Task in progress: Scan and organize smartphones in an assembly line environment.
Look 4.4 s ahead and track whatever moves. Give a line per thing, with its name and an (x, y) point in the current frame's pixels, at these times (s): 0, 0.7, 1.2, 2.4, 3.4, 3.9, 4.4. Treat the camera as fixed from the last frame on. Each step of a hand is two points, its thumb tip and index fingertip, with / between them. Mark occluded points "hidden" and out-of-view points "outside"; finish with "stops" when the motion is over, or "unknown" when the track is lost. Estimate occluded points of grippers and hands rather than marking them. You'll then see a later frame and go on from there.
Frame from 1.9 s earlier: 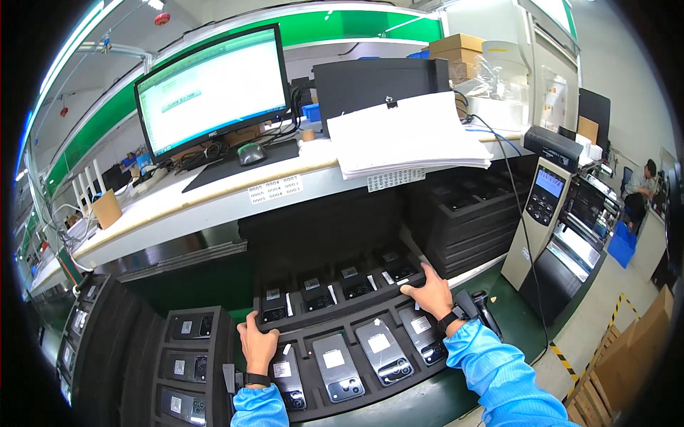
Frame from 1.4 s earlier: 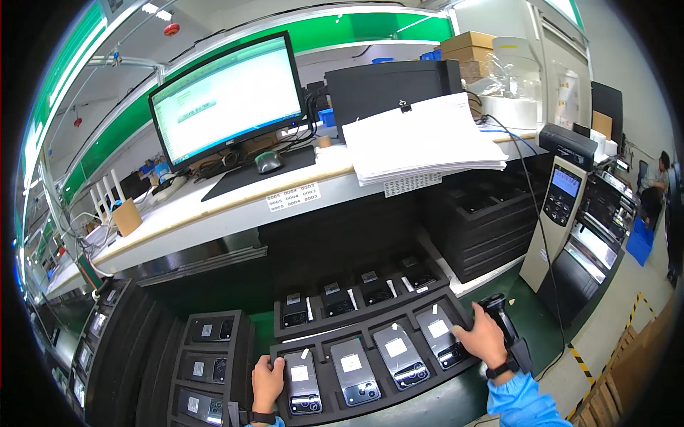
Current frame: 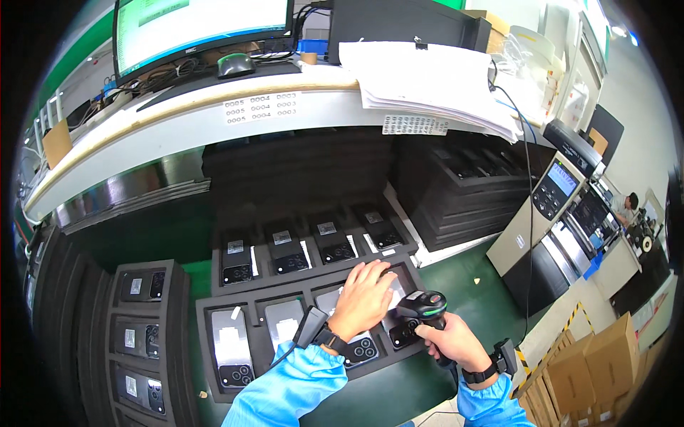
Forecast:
black handheld barcode scanner: (424, 310) (464, 283) (467, 281) (462, 277) (463, 275) (469, 279) (475, 282)
gray smartphone with label: (398, 304) (401, 313) (403, 310) (398, 307) (396, 311) (397, 304) (402, 322)
left hand: (389, 293)/(394, 275) (409, 288)/(403, 273) (413, 278)/(402, 267) (409, 276)/(398, 264) (408, 275)/(397, 265) (407, 272)/(397, 262) (414, 275)/(405, 266)
right hand: (416, 330)/(422, 332) (460, 297)/(465, 292) (464, 289)/(470, 282) (457, 288)/(465, 279) (455, 284)/(471, 268) unknown

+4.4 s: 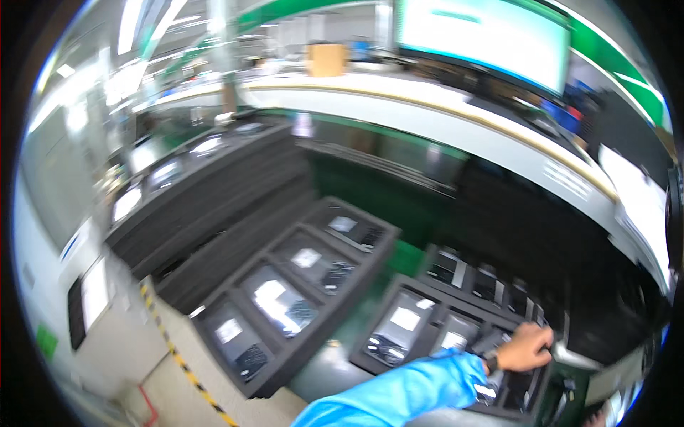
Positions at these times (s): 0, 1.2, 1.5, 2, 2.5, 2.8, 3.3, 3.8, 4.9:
black handheld barcode scanner: (563, 392) (552, 377) (504, 374) (553, 389) (550, 377) (556, 382) (553, 376) (555, 378) hidden
gray smartphone with label: (522, 382) (527, 369) stops
gray smartphone with label: (488, 384) (488, 384) (490, 372) (486, 372) (489, 368) (491, 370) (488, 367) stops
left hand: (545, 355)/(544, 344) (501, 343)/(507, 332) (497, 343)/(504, 332) (497, 353)/(505, 338) (506, 343)/(504, 330) (512, 340)/(509, 330) (508, 339)/(504, 329) stops
right hand: (595, 402)/(591, 400) (544, 393)/(570, 369) (502, 388)/(530, 360) (545, 399)/(570, 379) (547, 385)/(567, 368) stops

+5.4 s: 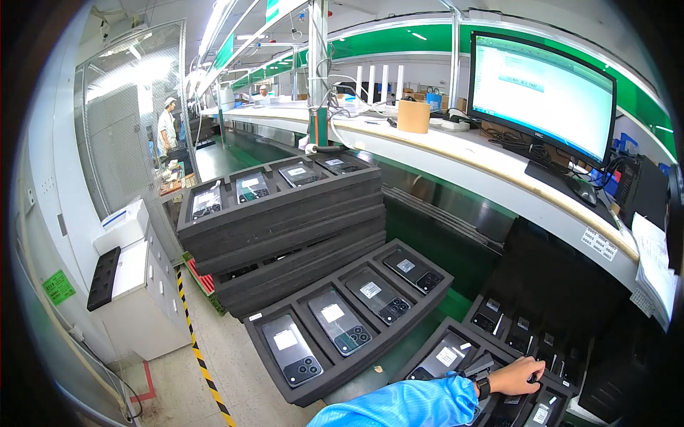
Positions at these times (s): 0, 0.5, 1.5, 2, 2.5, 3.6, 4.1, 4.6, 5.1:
black handheld barcode scanner: hidden outside outside (495, 405) (505, 402) outside stops
gray smartphone with label: (499, 387) (499, 387) (499, 387) (499, 387) (496, 389) (478, 395) (474, 390) stops
left hand: (534, 387)/(533, 378) (534, 392)/(533, 383) (514, 392)/(524, 381) (494, 370)/(500, 359) (492, 372)/(499, 360) (482, 388)/(498, 366) (493, 373)/(499, 360) stops

